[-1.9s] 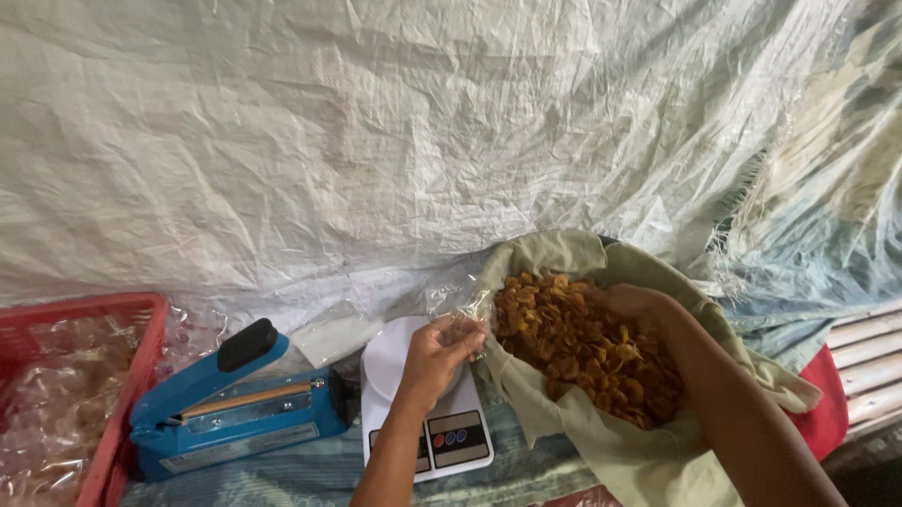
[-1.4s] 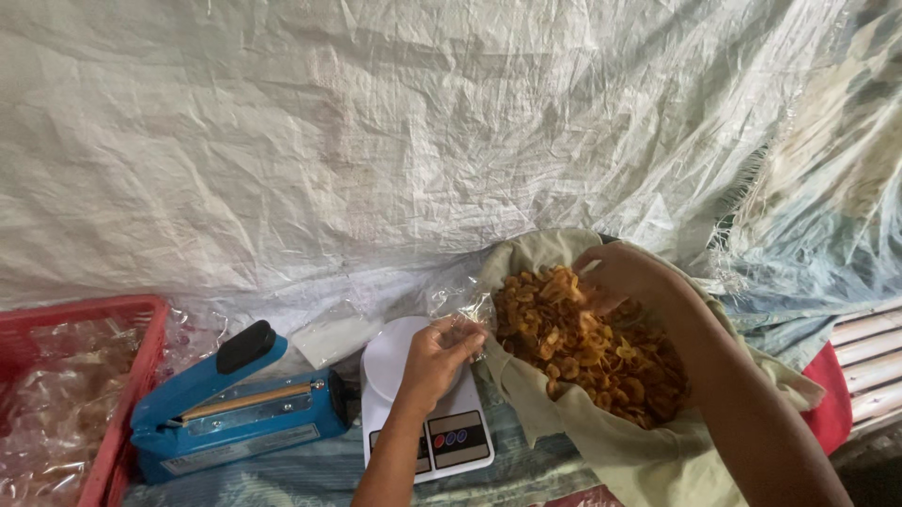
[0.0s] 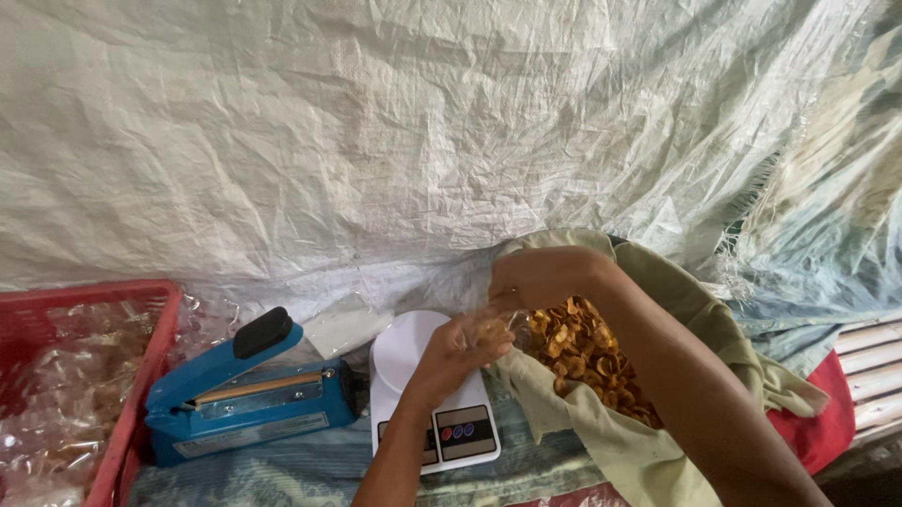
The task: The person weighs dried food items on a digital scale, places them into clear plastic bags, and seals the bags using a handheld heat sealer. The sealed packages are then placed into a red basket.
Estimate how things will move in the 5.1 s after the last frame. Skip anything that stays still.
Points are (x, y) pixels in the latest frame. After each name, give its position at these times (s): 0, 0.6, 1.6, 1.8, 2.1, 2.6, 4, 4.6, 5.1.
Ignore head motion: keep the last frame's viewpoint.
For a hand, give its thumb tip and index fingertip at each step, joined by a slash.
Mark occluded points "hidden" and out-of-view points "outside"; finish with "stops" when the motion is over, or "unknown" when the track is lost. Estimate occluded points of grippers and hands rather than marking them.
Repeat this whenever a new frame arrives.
small clear plastic bag: (490, 327) (495, 305) (513, 325) (509, 322) (502, 316) (510, 315) (501, 312) (511, 327) (507, 314)
left hand: (503, 345)/(499, 315) (492, 323)/(500, 312) (489, 322)/(507, 320) (489, 322)/(505, 316) (494, 329)/(503, 323) (494, 324)/(505, 318) (490, 324)/(494, 311) (488, 320)/(507, 312) (506, 349)/(507, 305)
right hand: (500, 310)/(509, 315) (590, 345)/(601, 323) (523, 301)/(533, 308) (532, 299)/(528, 314) (556, 262)/(543, 256) (602, 296)/(600, 294) (574, 277)/(579, 278) (509, 300)/(511, 295) (514, 284)/(497, 278)

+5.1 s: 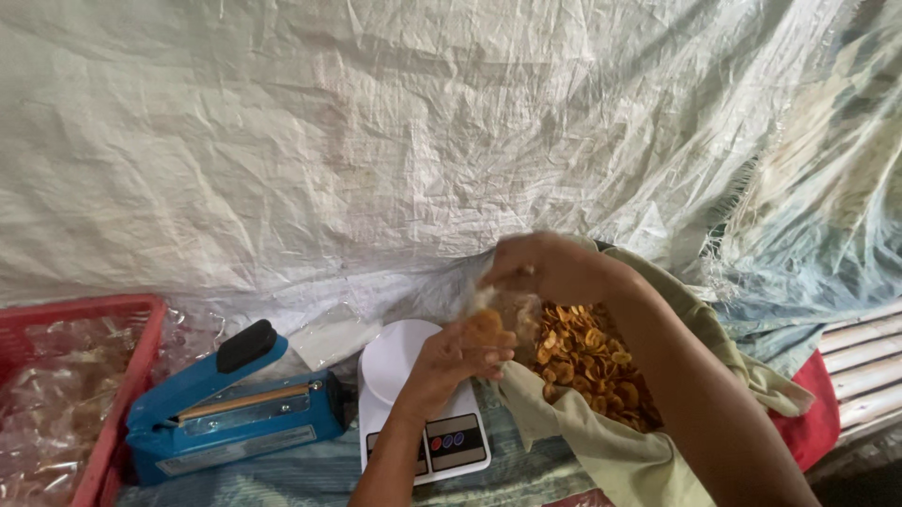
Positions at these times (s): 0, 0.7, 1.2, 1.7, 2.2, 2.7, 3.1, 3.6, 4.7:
left hand: (494, 355)/(493, 312) (484, 341)/(485, 323) (487, 342)/(489, 326) (481, 334)/(483, 316) (482, 331)/(484, 314) (481, 328)/(486, 315) (480, 330)/(485, 316) (482, 332)/(486, 320) (474, 323)/(484, 312)
right hand: (500, 290)/(483, 285) (564, 293)/(578, 300) (503, 291)/(501, 288) (525, 332)/(512, 312) (559, 298)/(572, 305) (567, 291)/(564, 289) (576, 300)/(576, 300) (572, 316)/(577, 313) (517, 310)/(511, 305)

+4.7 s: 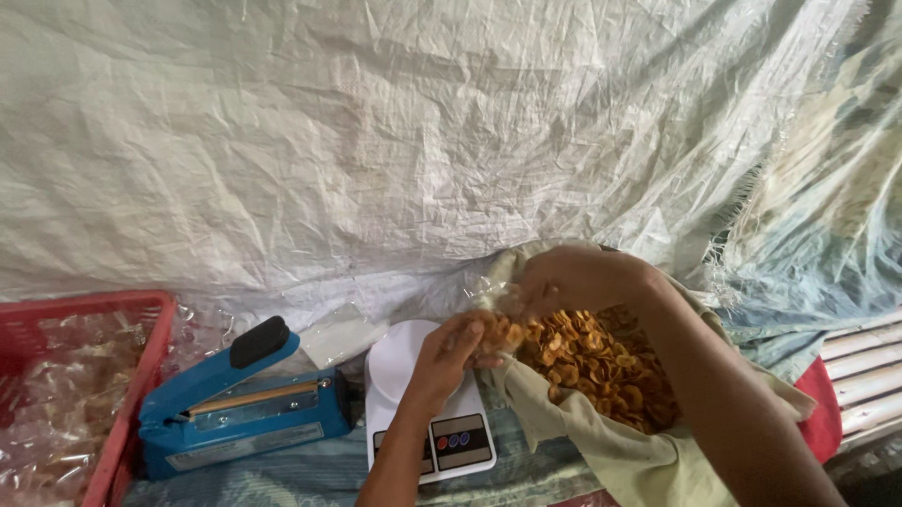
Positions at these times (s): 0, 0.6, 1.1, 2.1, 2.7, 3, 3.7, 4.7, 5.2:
golden dried chip: hidden hidden hidden hidden hidden hidden hidden (574, 251) (496, 292)
left hand: (482, 326)/(492, 315) (493, 340)/(497, 331) (494, 339)/(495, 318) (491, 342)/(495, 326) (492, 344)/(494, 323) (487, 338)/(492, 320) (487, 338)/(491, 318) (490, 342)/(490, 324) (494, 347)/(494, 322)
right hand: (525, 314)/(519, 309) (552, 249)/(547, 248) (575, 297)/(575, 295) (494, 290)/(493, 297) (503, 298)/(493, 284) (563, 284)/(565, 279) (577, 301)/(576, 302) (578, 259)/(579, 256) (497, 294)/(499, 288)

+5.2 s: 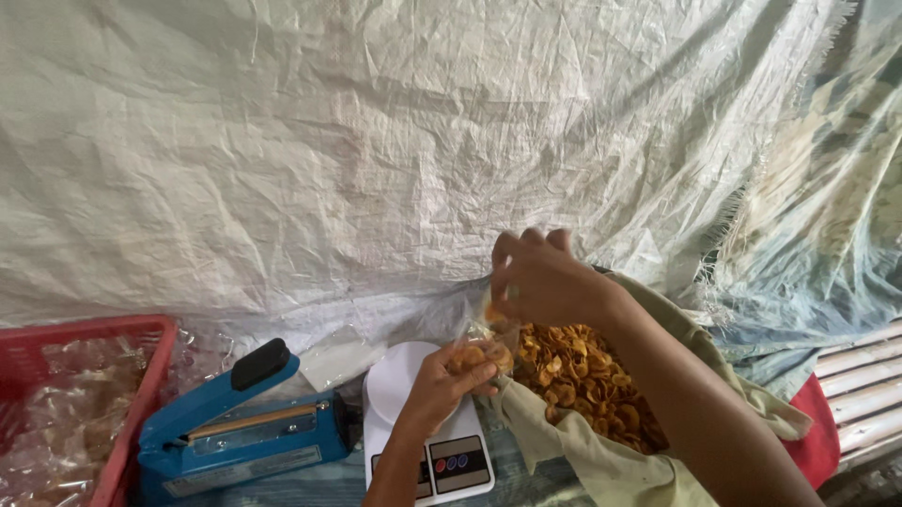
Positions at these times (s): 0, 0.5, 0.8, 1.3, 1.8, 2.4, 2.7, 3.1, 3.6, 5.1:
small clear plastic bag: (481, 346) (484, 344) (479, 340) (476, 337) (478, 340) (490, 339) (477, 333) stops
left hand: (492, 365)/(491, 342) (483, 362)/(482, 332) (481, 359)/(481, 335) (480, 354)/(478, 335) (483, 357)/(481, 335) (486, 359)/(484, 334) (480, 353)/(480, 334) stops
right hand: (493, 313)/(495, 308) (497, 322)/(495, 317) (545, 279)/(557, 279) (554, 294)/(555, 294) (525, 252)/(521, 254) (504, 318)/(504, 314) (515, 311)/(498, 277) (528, 370)/(508, 324) (565, 308)/(560, 303) (503, 288)/(501, 283)

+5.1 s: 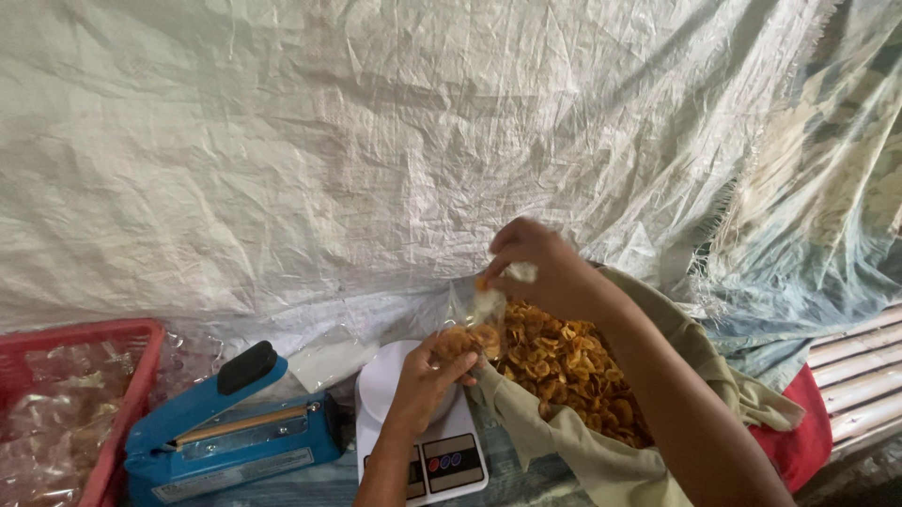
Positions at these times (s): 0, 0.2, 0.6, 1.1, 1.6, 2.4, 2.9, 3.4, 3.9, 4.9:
right hand: (493, 287)/(491, 283) (518, 270)/(518, 274) (534, 324)/(537, 310) (492, 288)/(490, 282) (489, 307)/(488, 299) (530, 315)/(539, 307) (498, 282)/(492, 275) (469, 336)/(474, 331) (518, 350)/(514, 339) (575, 420)/(524, 372)

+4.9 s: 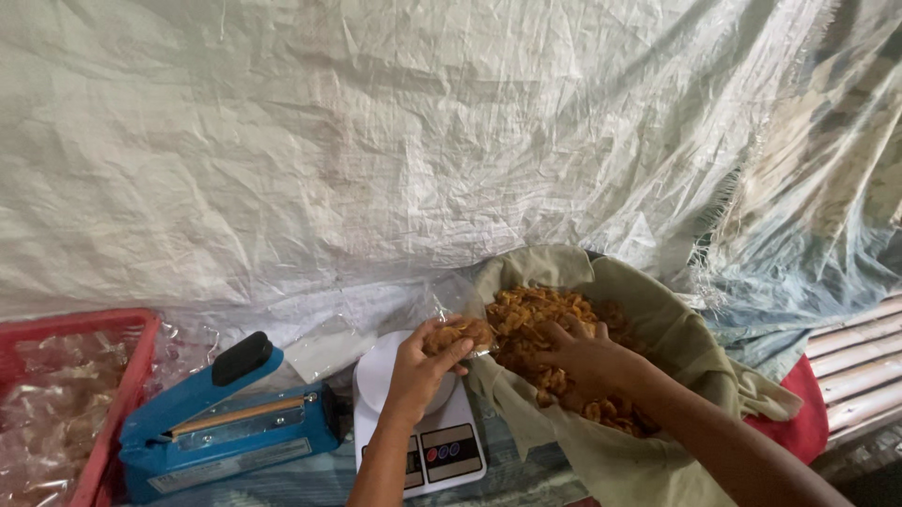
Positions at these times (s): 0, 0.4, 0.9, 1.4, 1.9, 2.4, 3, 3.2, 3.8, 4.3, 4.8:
right hand: (575, 409)/(524, 361) (558, 357)/(528, 338) (549, 293)/(544, 281) (511, 334)/(505, 324) (526, 276)/(530, 275) (480, 313)/(478, 306) (531, 318)/(527, 312) (553, 307)/(537, 294) (554, 317)/(552, 314) (526, 309)/(526, 306) (480, 298)/(476, 292)

